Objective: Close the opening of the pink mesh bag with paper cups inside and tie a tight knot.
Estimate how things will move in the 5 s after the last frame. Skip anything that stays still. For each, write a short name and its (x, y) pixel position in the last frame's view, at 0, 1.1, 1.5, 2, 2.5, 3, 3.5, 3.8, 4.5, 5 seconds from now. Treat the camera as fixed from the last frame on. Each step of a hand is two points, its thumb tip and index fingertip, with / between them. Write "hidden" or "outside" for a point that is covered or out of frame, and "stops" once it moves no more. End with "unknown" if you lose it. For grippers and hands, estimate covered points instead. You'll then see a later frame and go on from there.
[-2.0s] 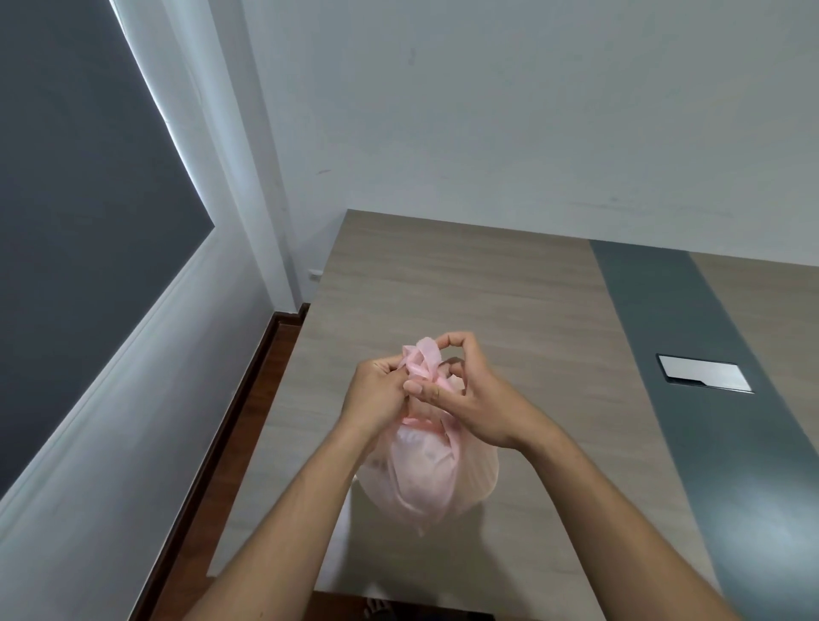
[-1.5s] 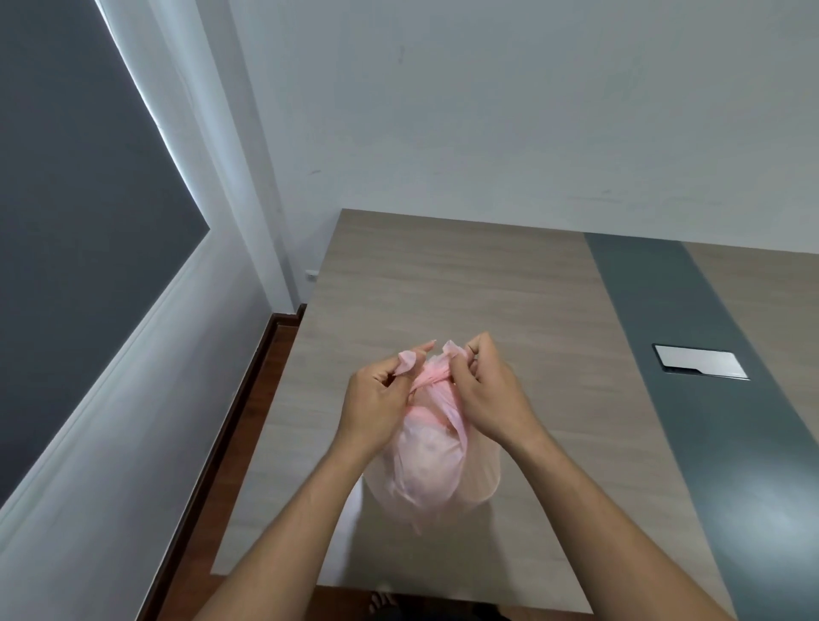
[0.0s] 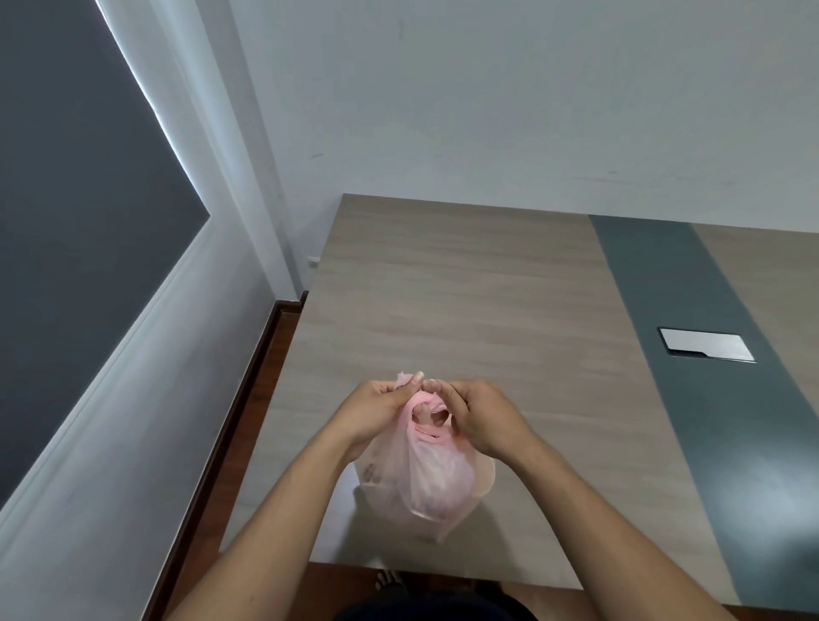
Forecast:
pink bag of paper cups: (425, 469) (420, 413) (429, 439) (433, 477) (424, 445) (428, 435) (437, 426) (432, 438) (415, 459) (418, 458)
left hand: (422, 373)/(431, 403) (374, 363)/(383, 392) (440, 408)/(425, 395) (434, 400)/(430, 419) (415, 414)/(420, 409) (423, 396)/(400, 385) (417, 383)/(428, 378) (429, 394)/(429, 391) (424, 404)/(405, 408) (426, 411)/(407, 407)
right hand: (435, 379)/(429, 407) (475, 385)/(469, 417) (459, 367)/(443, 401) (437, 409)/(430, 399) (467, 400)/(460, 411) (453, 392)/(452, 403) (462, 365)/(462, 375) (447, 370)/(444, 377) (423, 402)/(424, 398) (433, 379)/(451, 396)

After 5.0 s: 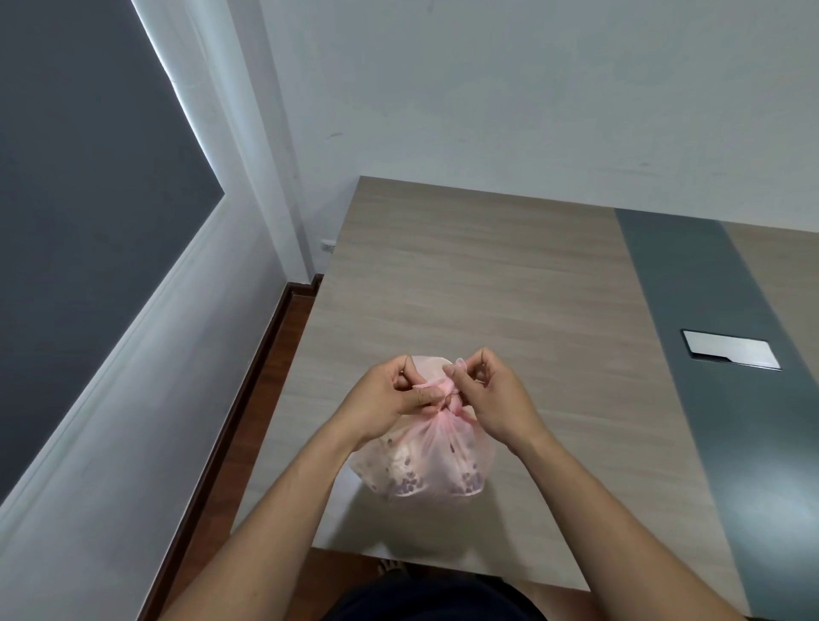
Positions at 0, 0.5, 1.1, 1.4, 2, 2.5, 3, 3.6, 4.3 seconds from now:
pink bag of paper cups: (429, 442) (443, 451) (437, 465) (441, 430) (425, 437) (419, 444) (416, 451) (409, 472) outside
left hand: (439, 396)/(419, 391) (448, 391)/(425, 396) (441, 387)/(424, 394) (444, 385)/(427, 394) (423, 376)/(411, 384) (409, 416)/(402, 422) (429, 449)/(417, 438) (402, 473)/(400, 470) outside
right hand: (448, 365)/(465, 382) (445, 366)/(463, 406) (447, 355)/(438, 413) (459, 349)/(448, 411) (434, 381)/(429, 368) (444, 423)/(446, 429) (437, 453)/(437, 435) (427, 490)/(424, 473) outside

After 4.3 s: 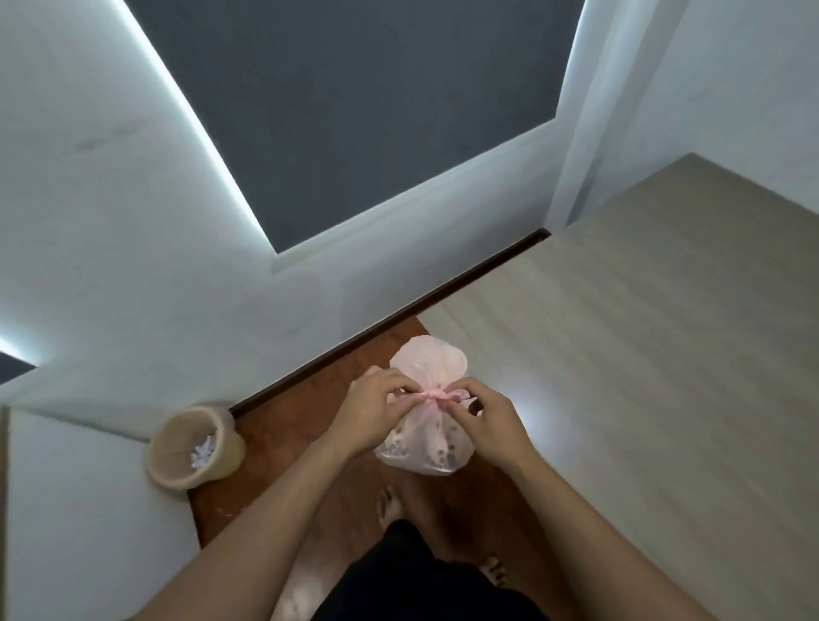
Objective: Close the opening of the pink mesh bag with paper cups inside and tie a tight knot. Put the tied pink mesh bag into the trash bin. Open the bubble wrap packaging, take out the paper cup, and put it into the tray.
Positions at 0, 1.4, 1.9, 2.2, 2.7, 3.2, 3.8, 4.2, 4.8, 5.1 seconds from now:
pink bag of paper cups: (427, 407) (186, 412) (226, 422) (252, 430) (245, 424) (242, 433) stops
left hand: (423, 397)/(422, 395) (132, 404)/(133, 404) (192, 421)/(194, 422) (223, 428)/(226, 429) (220, 428)/(223, 429) (188, 429)/(191, 428) (62, 458)/(64, 456) outside outside outside
right hand: (442, 403)/(444, 401) (151, 392)/(150, 389) (203, 410)/(205, 408) (234, 420)/(236, 419) (237, 411)/(238, 418) (206, 400)/(205, 402) (96, 404)/(97, 405) outside outside outside

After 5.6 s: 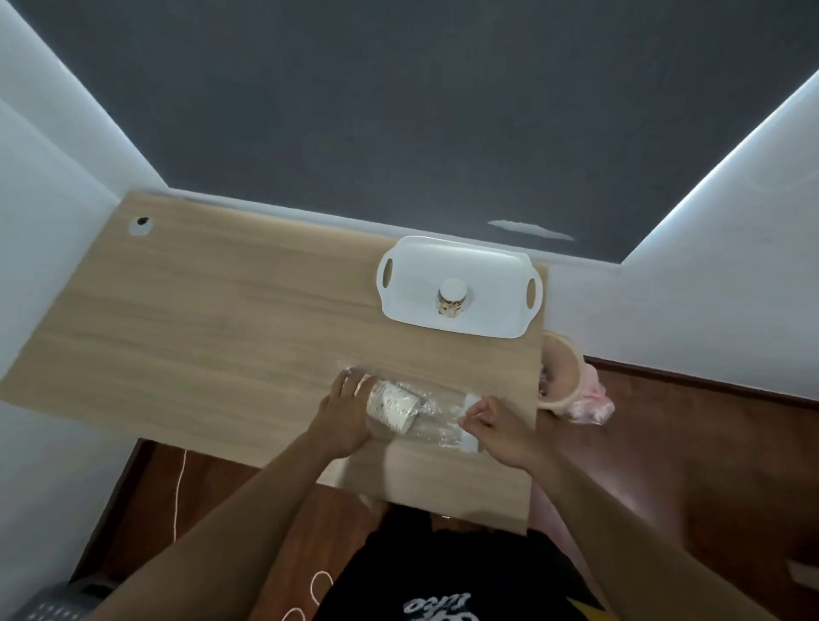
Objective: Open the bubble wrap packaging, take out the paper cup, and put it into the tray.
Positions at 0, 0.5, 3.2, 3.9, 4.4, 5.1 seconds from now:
clear plastic cup packaging: (412, 410) (405, 415) (460, 367) (395, 288) (423, 263) (414, 265)
stack of patterned paper cups: (394, 406) (393, 418) (485, 354) (558, 280) (460, 291) (486, 256)
stack of patterned paper cups: (363, 389) (355, 388) (412, 356) (360, 326) (416, 335) (407, 306)
left hand: (367, 429)/(371, 374) (367, 412)/(395, 377) (426, 378)/(442, 342) (385, 306)/(370, 292) (425, 295)/(411, 285) (426, 276)/(401, 260)
right hand: (459, 419)/(471, 422) (446, 431)/(451, 423) (510, 372)/(513, 370) (573, 298)/(564, 286) (472, 321)/(487, 301) (461, 280)/(485, 264)

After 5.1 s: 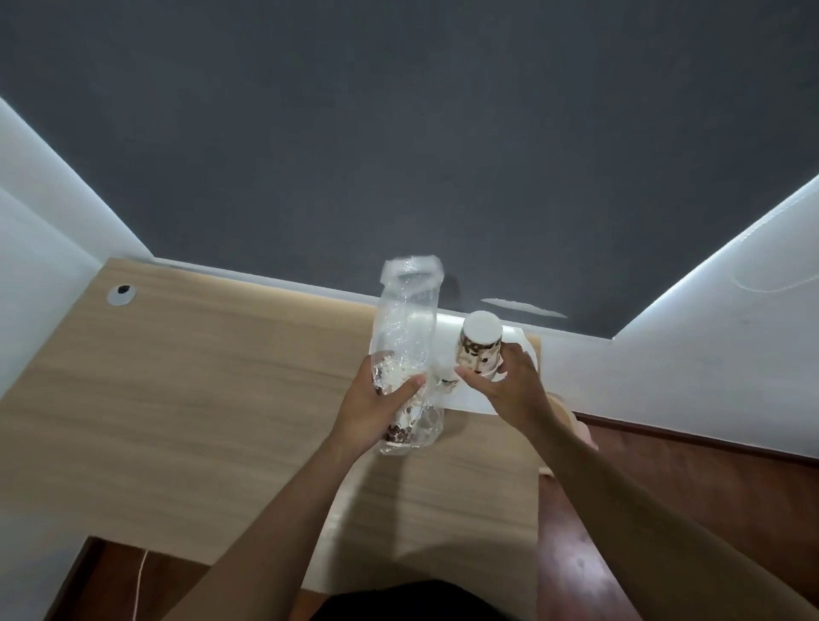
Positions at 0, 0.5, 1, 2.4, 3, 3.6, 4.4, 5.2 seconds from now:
clear plastic cup packaging: (408, 352) (373, 372) (389, 388) (450, 460) (454, 436) (365, 410) (407, 348) (386, 366)
stack of patterned paper cups: (481, 346) (455, 361) (452, 372) stops
stack of patterned paper cups: (402, 398) (359, 419) (363, 435) (439, 451) (447, 430) (495, 375) (438, 390) (454, 373)
left hand: (423, 374)/(396, 352) (384, 401)/(363, 375) (393, 430)/(369, 397) (453, 480)/(457, 445) (414, 465)/(408, 442) (326, 448)/(316, 453) (407, 391)/(414, 381) (375, 406)/(387, 394)
right hand: (458, 372)/(480, 352) (435, 378)/(462, 360) (481, 367)/(485, 357) (486, 463)/(470, 444) (505, 438)/(495, 418) (514, 368)/(512, 385) (434, 426)/(451, 371) (437, 393)/(463, 367)

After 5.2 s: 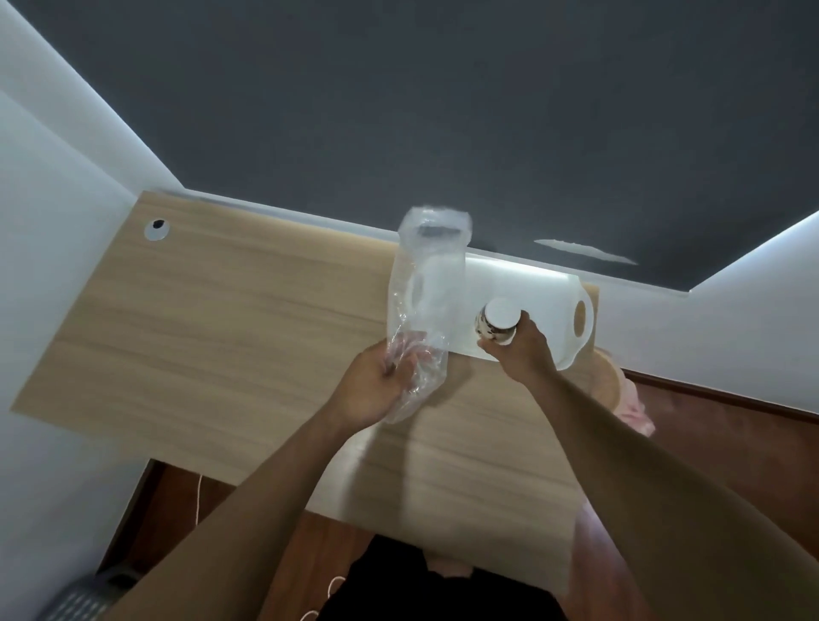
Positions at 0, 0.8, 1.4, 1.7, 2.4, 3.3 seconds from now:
clear plastic cup packaging: (424, 311) (448, 345) (566, 353) (634, 371) (679, 438) (646, 406)
stack of patterned paper cups: (499, 323) (492, 296) stops
left hand: (411, 354)/(424, 342) (428, 399)/(434, 368) (517, 369)/(517, 382) (589, 388)/(570, 381) (675, 437)/(654, 391) (643, 399)/(625, 384)
right hand: (479, 343)/(509, 317) (491, 350)/(487, 371) (595, 386)/(569, 367) (592, 443)/(588, 427) (718, 450)/(694, 451) (679, 409)/(669, 412)

